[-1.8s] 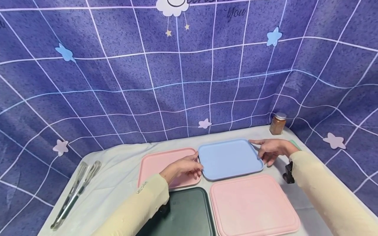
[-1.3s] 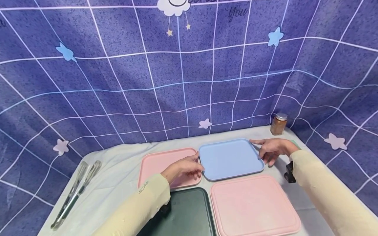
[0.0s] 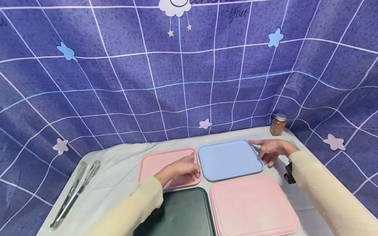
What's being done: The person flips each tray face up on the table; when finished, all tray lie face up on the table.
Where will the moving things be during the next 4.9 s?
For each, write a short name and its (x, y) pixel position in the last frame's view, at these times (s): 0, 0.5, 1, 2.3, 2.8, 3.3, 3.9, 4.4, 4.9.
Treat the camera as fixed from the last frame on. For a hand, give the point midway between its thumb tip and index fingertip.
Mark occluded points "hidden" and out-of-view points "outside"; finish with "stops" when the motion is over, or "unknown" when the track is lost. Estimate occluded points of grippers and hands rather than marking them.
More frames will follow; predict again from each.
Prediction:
dark green tray: (176, 214) (176, 214) (176, 214) (173, 219) (173, 218) (173, 218) (172, 218) (170, 217) (166, 216)
left hand: (192, 160) (166, 166) (141, 181) (131, 220) (130, 221) (129, 221) (126, 221) (122, 218) (120, 214)
right hand: (250, 150) (250, 150) (251, 151) (196, 205) (198, 211) (198, 213) (197, 212) (199, 205) (196, 208)

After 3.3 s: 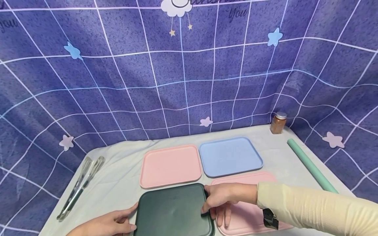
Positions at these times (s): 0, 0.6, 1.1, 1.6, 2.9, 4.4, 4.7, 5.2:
dark green tray: (174, 211) (173, 211) (170, 210) (167, 209) (162, 202) (167, 204) (169, 203) (172, 202)
left hand: (132, 214) (129, 214) (125, 211) (123, 207) (125, 190) (137, 181) (143, 178) (147, 177)
right hand: (198, 207) (197, 206) (199, 200) (196, 203) (192, 202) (147, 170) (145, 176) (145, 176)

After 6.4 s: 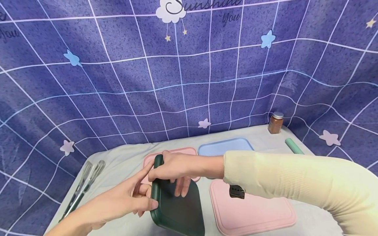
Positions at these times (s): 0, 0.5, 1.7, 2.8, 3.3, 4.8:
dark green tray: (178, 202) (187, 201) (196, 192) (184, 196) (178, 201) (171, 213)
left hand: (151, 180) (149, 195) (154, 205) (140, 197) (132, 199) (127, 211)
right hand: (153, 176) (165, 167) (212, 159) (211, 168) (208, 179) (204, 199)

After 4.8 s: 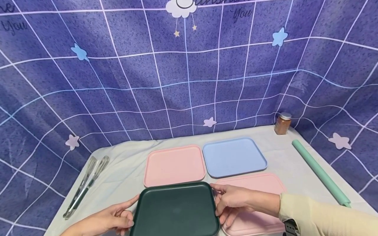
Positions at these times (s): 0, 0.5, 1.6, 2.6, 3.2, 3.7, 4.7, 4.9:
dark green tray: (175, 212) (174, 209) (176, 210) (177, 210) (178, 209) (178, 200) stops
left hand: (131, 208) (131, 212) (134, 211) (134, 213) (135, 212) (140, 189) (215, 201) (215, 205)
right hand: (209, 199) (206, 198) (206, 200) (205, 201) (204, 202) (207, 193) (283, 191) (286, 195)

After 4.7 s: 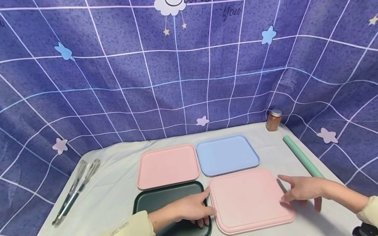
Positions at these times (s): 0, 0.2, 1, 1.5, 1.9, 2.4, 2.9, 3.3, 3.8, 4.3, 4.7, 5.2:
large pink tray: (250, 200) (250, 200) (250, 198) (249, 197) (250, 197) (248, 195) (246, 193) (246, 192) (245, 187) (245, 187) (244, 187) (243, 196)
left hand: (209, 199) (210, 203) (209, 205) (208, 205) (209, 203) (208, 200) (205, 192) (205, 188) (209, 178) (211, 174) stops
right hand: (275, 187) (278, 190) (276, 188) (276, 188) (276, 188) (274, 188) (270, 189) (268, 188) (266, 188) (263, 189) (261, 188) (236, 165)

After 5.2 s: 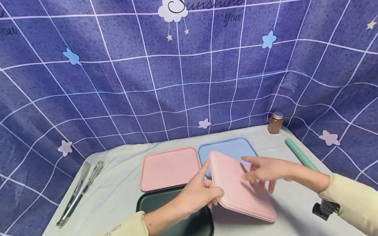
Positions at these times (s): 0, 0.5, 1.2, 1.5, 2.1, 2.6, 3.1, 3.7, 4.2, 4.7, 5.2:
large pink tray: (242, 187) (244, 189) (248, 190) (251, 188) (267, 176) (275, 174) (263, 174) (259, 174) (253, 179) (254, 191) (254, 201)
left hand: (212, 173) (215, 173) (218, 172) (227, 171) (220, 182) (216, 184) (214, 181) (207, 175) (205, 174) (207, 185) (209, 194)
right hand: (238, 167) (211, 165) (216, 167) (221, 159) (249, 142) (282, 136) (282, 141) (281, 147) (279, 160) (281, 176) (282, 188)

